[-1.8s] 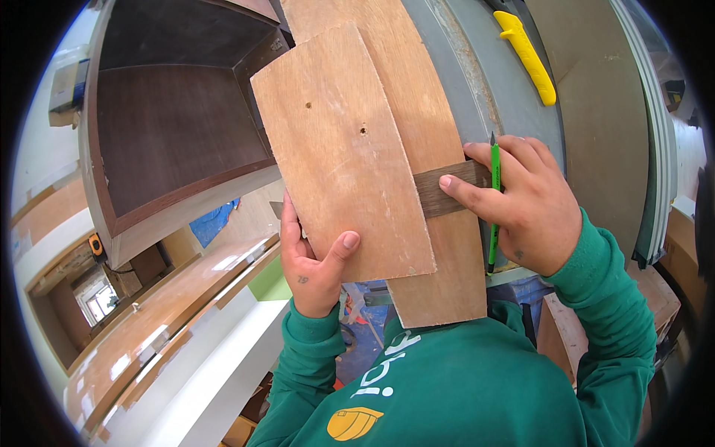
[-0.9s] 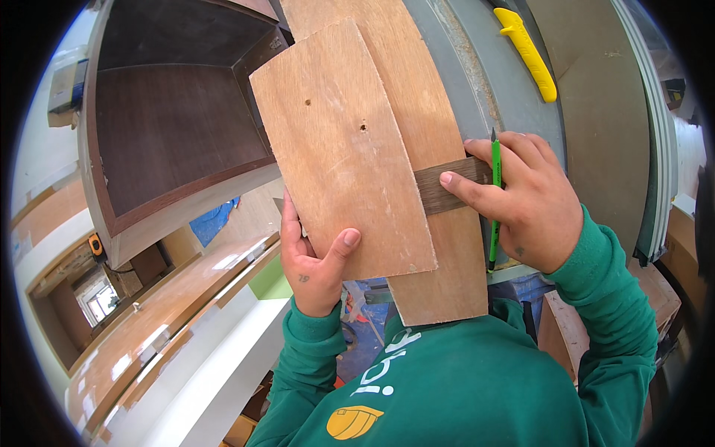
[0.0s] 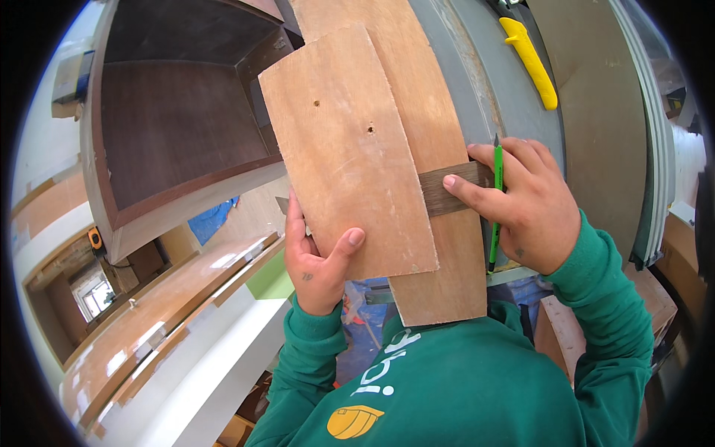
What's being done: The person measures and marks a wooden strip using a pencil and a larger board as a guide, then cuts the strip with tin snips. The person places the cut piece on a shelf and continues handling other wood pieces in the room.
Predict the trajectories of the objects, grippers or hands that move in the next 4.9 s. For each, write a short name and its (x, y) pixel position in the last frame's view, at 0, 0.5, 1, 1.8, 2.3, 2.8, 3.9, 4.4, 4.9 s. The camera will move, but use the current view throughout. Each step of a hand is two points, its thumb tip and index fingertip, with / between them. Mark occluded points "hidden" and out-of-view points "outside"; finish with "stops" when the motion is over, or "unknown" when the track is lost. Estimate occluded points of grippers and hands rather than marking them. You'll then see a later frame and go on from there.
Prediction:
small plywood board with two holes: (349, 155) (339, 160) (334, 177) (340, 177) (337, 181) (338, 177) (339, 178) (344, 173) (345, 171)
green pencil: (497, 202) (498, 202) (494, 197) (502, 204) (525, 228) (477, 199) (487, 262) (469, 265) (473, 230)
left hand: (360, 229)/(304, 179) (362, 225)/(308, 177) (363, 221)/(307, 171) (366, 214)/(319, 166) (367, 215)/(318, 166) (367, 213)/(320, 164) (367, 214)/(318, 165) stops
right hand: (499, 203)/(460, 179) (500, 200)/(456, 178) (497, 196)/(452, 175) (480, 200)/(464, 155) (483, 213)/(478, 189) (451, 190)/(449, 183) (462, 255)/(462, 243) (451, 257)/(452, 247) (452, 224)/(453, 209)

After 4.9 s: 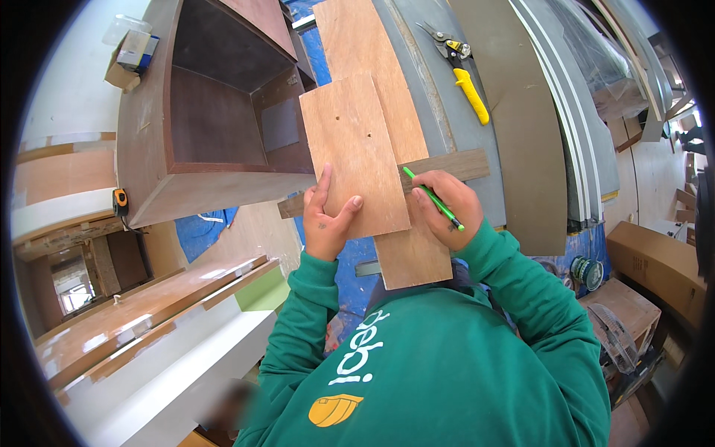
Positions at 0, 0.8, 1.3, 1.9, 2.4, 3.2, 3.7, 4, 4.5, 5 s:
small plywood board with two holes: (354, 155) (354, 155) (328, 160) (152, 162) (164, 139) (151, 147) stops
dark wood veneer strip: (406, 180) (406, 178) (391, 181) (402, 171) (462, 133) hidden (277, 402) (143, 418) (159, 402) (160, 392)
green pencil: (433, 199) (457, 177) (455, 172) (495, 158) (671, 120) hidden hidden (612, 257) hidden hidden
left hand: (360, 201)/(326, 164) (360, 200)/(326, 164) (332, 212)/(300, 178) (147, 195)/(126, 182) (154, 166)/(137, 161) (510, 397)/(523, 256) (273, 427)/(282, 383) (142, 413)/(123, 388) (156, 397)/(151, 381) (158, 388)/(155, 374)
right hand: (420, 195)/(420, 185) (447, 187)/(444, 173) (459, 185)/(447, 169) (488, 173)/(481, 157) (635, 150)/(658, 124) unknown

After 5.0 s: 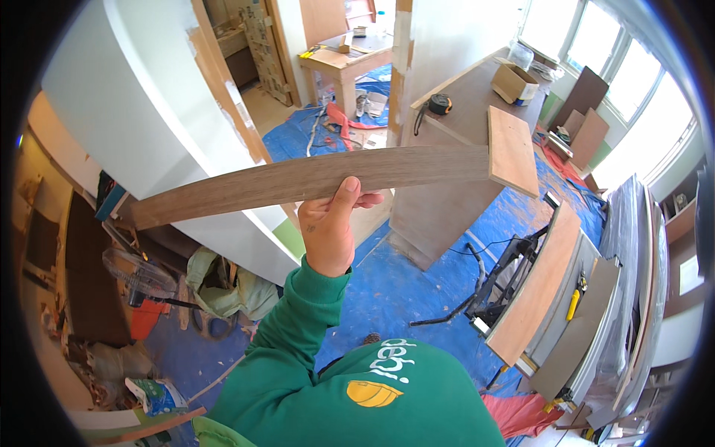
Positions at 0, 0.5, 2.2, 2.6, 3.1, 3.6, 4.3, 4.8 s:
dark wood veneer strip: (315, 178) (330, 190) (515, 231) (512, 239) (541, 235) (573, 238) (578, 247) (599, 274)
yellow-handled tin snips: (578, 294) (578, 294) (596, 274) (616, 270) (622, 302) (598, 359) (601, 368) (574, 359)
left hand: (350, 180)/(363, 175) (370, 194)/(383, 188) (512, 238)/(512, 230) (514, 245)/(514, 238) (547, 245)/(549, 240) (581, 250)/(582, 247) (588, 261)/(588, 259) (600, 285)/(600, 283)
right hand: (461, 387)/(465, 385) (458, 397)/(459, 398) (590, 284)/(591, 287) (607, 278)/(606, 280) (614, 331)/(618, 311) (581, 406)/(588, 370) (570, 401)/(582, 359) (548, 386)/(556, 356)

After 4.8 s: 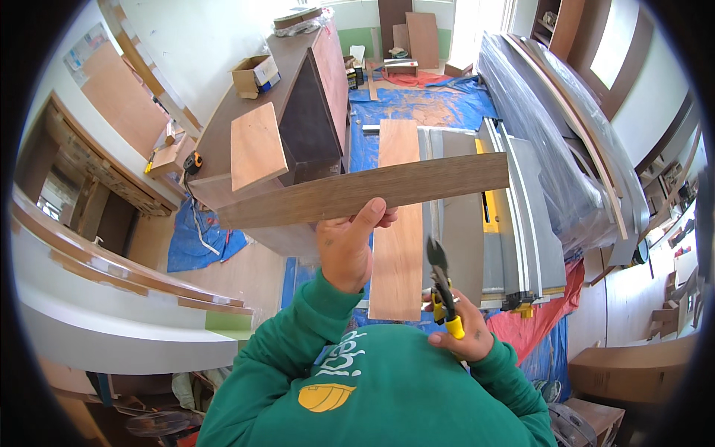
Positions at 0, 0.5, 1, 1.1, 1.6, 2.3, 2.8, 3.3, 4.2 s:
dark wood veneer strip: (363, 192) (370, 206) (378, 210) (377, 210) stops
left hand: (374, 202)/(383, 196) (396, 212)/(401, 205) (400, 214)/(403, 208) stops
right hand: (429, 340)/(432, 293) (428, 325)/(432, 304) (433, 325)/(436, 319) (432, 326)/(435, 319) (432, 322)/(435, 317) (428, 318)/(430, 315) stops

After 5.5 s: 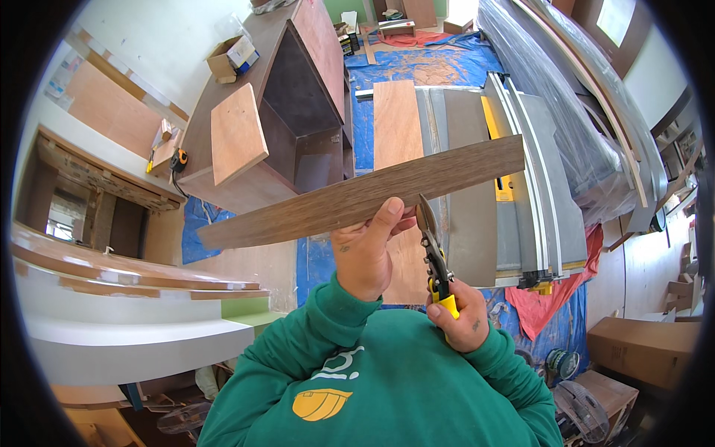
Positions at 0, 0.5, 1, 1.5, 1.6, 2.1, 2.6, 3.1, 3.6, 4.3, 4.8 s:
dark wood veneer strip: (363, 198) (363, 199) (364, 199) (364, 197) (367, 198) (367, 199) (369, 201) (350, 210) (361, 208) stops

